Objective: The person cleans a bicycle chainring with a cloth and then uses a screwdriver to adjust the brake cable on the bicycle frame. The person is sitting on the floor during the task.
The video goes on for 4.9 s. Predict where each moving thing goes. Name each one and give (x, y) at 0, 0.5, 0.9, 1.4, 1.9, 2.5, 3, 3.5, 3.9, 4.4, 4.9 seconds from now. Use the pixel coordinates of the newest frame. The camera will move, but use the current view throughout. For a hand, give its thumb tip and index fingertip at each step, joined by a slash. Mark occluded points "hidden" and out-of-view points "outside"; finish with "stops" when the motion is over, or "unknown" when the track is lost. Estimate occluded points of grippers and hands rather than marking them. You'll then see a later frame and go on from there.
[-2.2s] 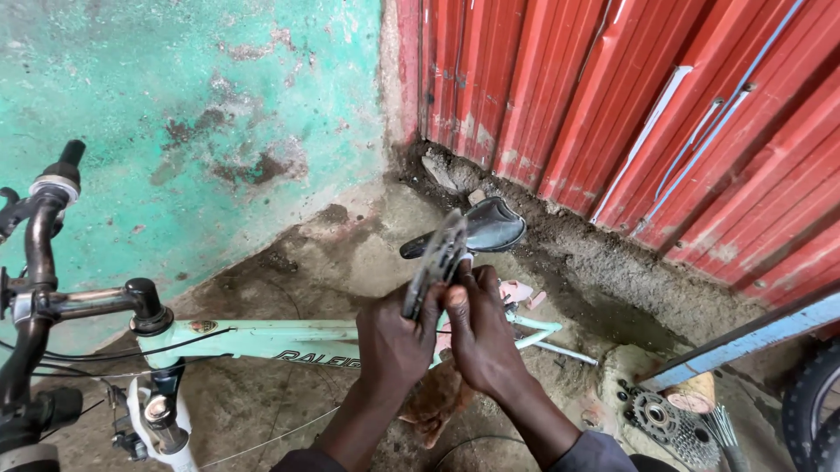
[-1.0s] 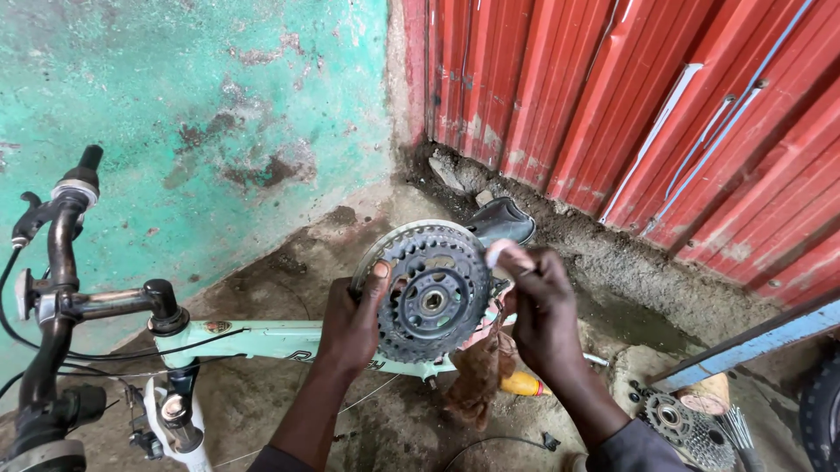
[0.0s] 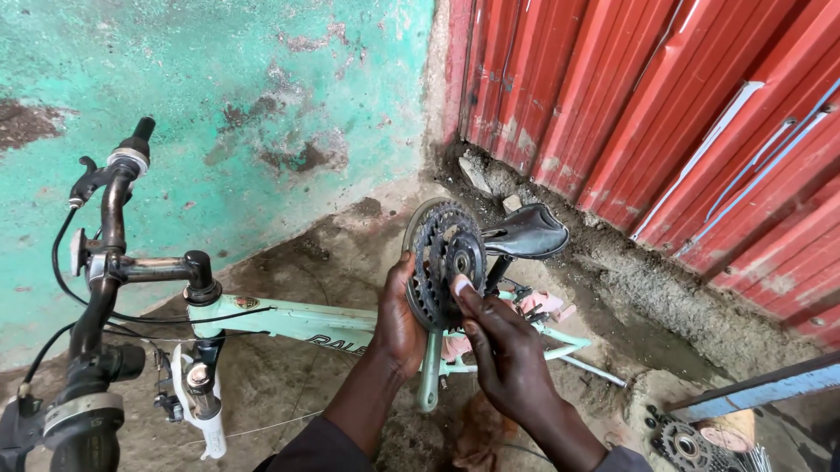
bicycle chainring with crank arm: (444, 266) (414, 258) (436, 268) (413, 260) (415, 273) (405, 264) (376, 252) (369, 254) (386, 256) (394, 259) (400, 264)
dirty pinkish-brown rag: (480, 433) (430, 435) (460, 443) (456, 424) (469, 410) (450, 422) (432, 433) (419, 343) (460, 431) (467, 432) (477, 414)
left hand: (404, 255)/(450, 253) (372, 255)/(386, 235) (408, 271)/(426, 262) (361, 253)/(398, 235) (352, 258)/(392, 241) (349, 264)/(381, 240) (308, 262)/(338, 233) (301, 266)/(332, 233) (313, 265)/(353, 238) (321, 264)/(359, 239) (331, 263)/(364, 239)
right hand: (466, 325)/(459, 291) (461, 351)/(445, 312) (456, 350)/(450, 310) (459, 340)/(440, 301) (468, 359)/(443, 320) (443, 362)/(437, 320) (424, 393)/(428, 329) (423, 390)/(412, 359) (452, 348)/(451, 305) (464, 345)/(457, 300) (479, 333)/(475, 290)

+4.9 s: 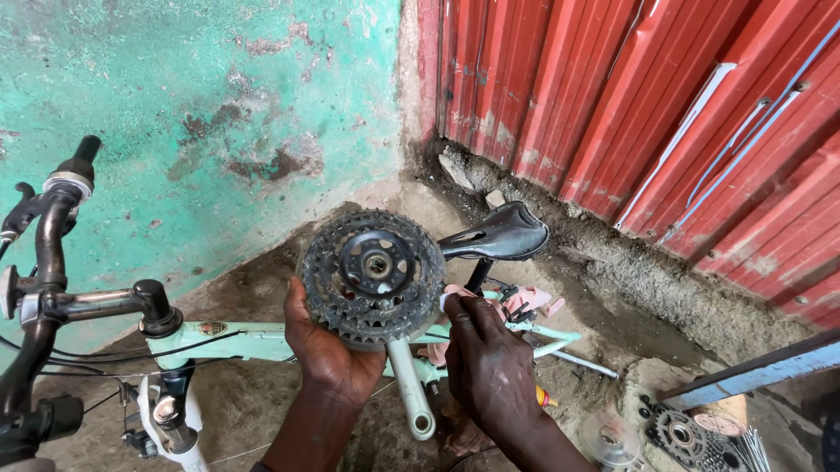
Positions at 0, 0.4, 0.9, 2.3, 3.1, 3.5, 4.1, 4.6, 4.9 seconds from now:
bicycle chainring with crank arm: (371, 277) (380, 281) (365, 261) (427, 302) (423, 307) (418, 306) (425, 318) (435, 326) (441, 333)
dirty pinkish-brown rag: (459, 430) (465, 425) (453, 447) (500, 403) (511, 400) (497, 400) (507, 401) (515, 403) (499, 407)
left hand: (297, 281)/(331, 253) (302, 278)/(345, 251) (287, 272)/(324, 241) (350, 280)/(380, 274) (348, 294)/(361, 297) (339, 291)/(368, 282) (351, 302)/(364, 306) (366, 316)/(402, 299) (384, 332)/(431, 296)
right hand: (458, 343)/(451, 299) (462, 321)/(457, 287) (464, 334)/(453, 332) (518, 292)/(527, 283) (511, 298)/(515, 287) (511, 301)/(502, 292) (512, 305)/(515, 298) stops

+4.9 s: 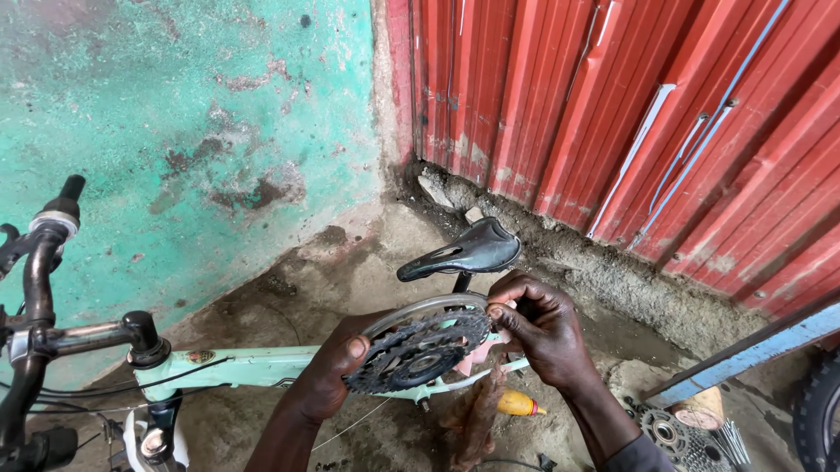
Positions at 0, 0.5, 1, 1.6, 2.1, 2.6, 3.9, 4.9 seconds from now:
bicycle chainring with crank arm: (419, 345) (408, 333) (409, 330) (403, 328) (400, 326) (400, 326) (430, 356) (409, 311)
dirty pinkish-brown rag: (478, 413) (476, 414) (497, 397) (481, 403) (482, 405) (476, 405) (471, 405) (475, 423)
left hand: (364, 347)/(409, 311) (337, 323)/(355, 321) (337, 323)/(354, 317) (329, 319)/(338, 318) (329, 314)/(345, 315) (329, 314)/(347, 314) (405, 339)/(431, 341) (339, 302)/(385, 294)
right hand: (489, 311)/(492, 310) (492, 308)/(490, 291) (492, 312)/(485, 304) (502, 293)/(500, 292) (495, 287)/(509, 296) (510, 287)/(499, 285) (474, 315)/(481, 315) (491, 308)/(493, 301)

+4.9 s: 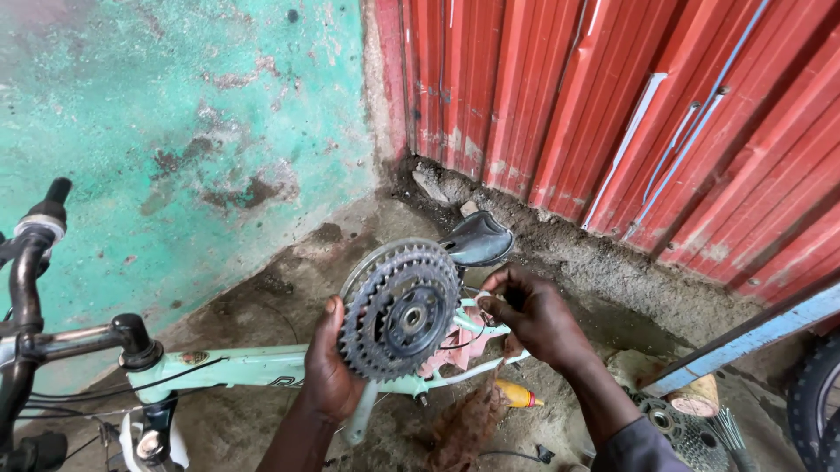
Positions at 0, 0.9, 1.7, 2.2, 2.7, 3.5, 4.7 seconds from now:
bicycle chainring with crank arm: (400, 311) (396, 304) (417, 299) (397, 312) (413, 299) (402, 315) (391, 353)
dirty pinkish-brown rag: (469, 422) (408, 437) (411, 444) (465, 411) (426, 434) (398, 457) outside
left hand: (328, 304)/(376, 294) (361, 292)/(399, 279) (338, 294)/(381, 276) (327, 309)/(367, 287) (358, 304)/(404, 291) (344, 293)/(377, 301) (373, 363)/(349, 339)
right hand: (483, 305)/(485, 298) (383, 376)/(425, 308) (465, 313)/(432, 334) (500, 288)/(499, 290) (393, 342)/(394, 339) (395, 356)/(386, 357) outside/(449, 470)

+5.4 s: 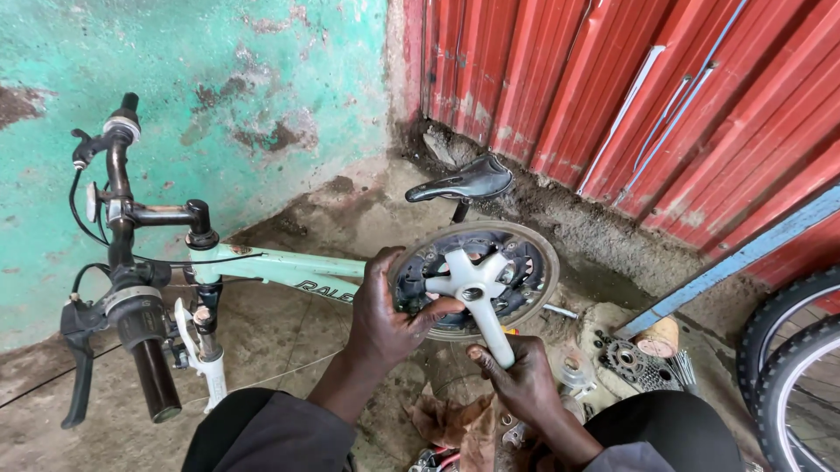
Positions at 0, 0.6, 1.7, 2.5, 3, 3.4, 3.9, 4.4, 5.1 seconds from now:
bicycle chainring with crank arm: (472, 283) (484, 301) (488, 274) (404, 281) (408, 301) (406, 301) (411, 304) (403, 304) (413, 327)
dirty pinkish-brown rag: (457, 422) (463, 391) (466, 392) (446, 402) (445, 372) (428, 370) (449, 355) (434, 369) (433, 393)
left hand: (458, 309)/(406, 249) (465, 310)/(394, 266) (422, 271)/(404, 272) (403, 276)/(465, 264) (402, 293)/(450, 278) (395, 297)/(436, 283) (391, 296)/(425, 284) (383, 282)/(411, 272) (381, 297)/(425, 296)
right hand: (471, 356)/(482, 374) (486, 360)/(491, 352) (485, 342)/(497, 343) (478, 346)/(471, 346) (442, 310)/(440, 301) (430, 309)/(430, 305) (429, 316)/(428, 297) (421, 307)/(411, 304) (431, 320)/(422, 324)

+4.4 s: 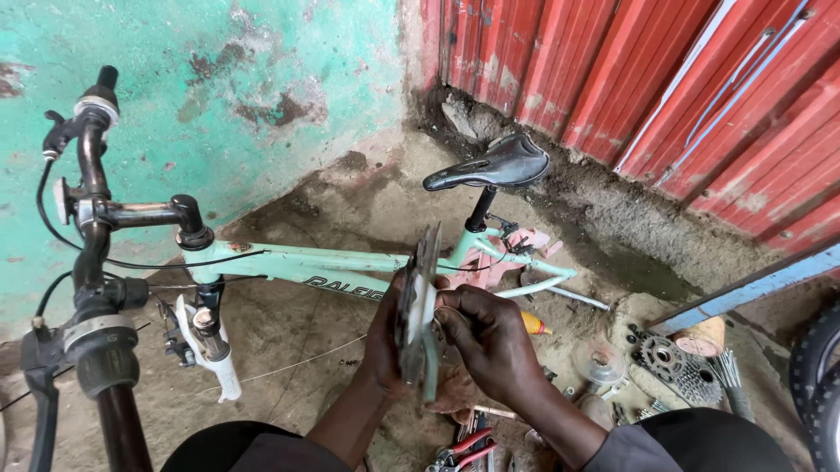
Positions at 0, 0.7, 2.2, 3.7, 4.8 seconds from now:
bicycle chainring with crank arm: (420, 309) (431, 331) (410, 328) (453, 262) (437, 287)
dirty pinkish-brown rag: (457, 391) (454, 415) (450, 409) (500, 392) (468, 381)
left hand: (398, 284)/(430, 271) (395, 299)/(445, 294) (339, 244)/(403, 257) (331, 227)/(405, 214) (352, 246)/(400, 249)
right hand: (442, 318)/(429, 312) (453, 329)/(442, 332) (440, 345)/(423, 340) (534, 276)/(532, 261) (460, 308)/(451, 300)

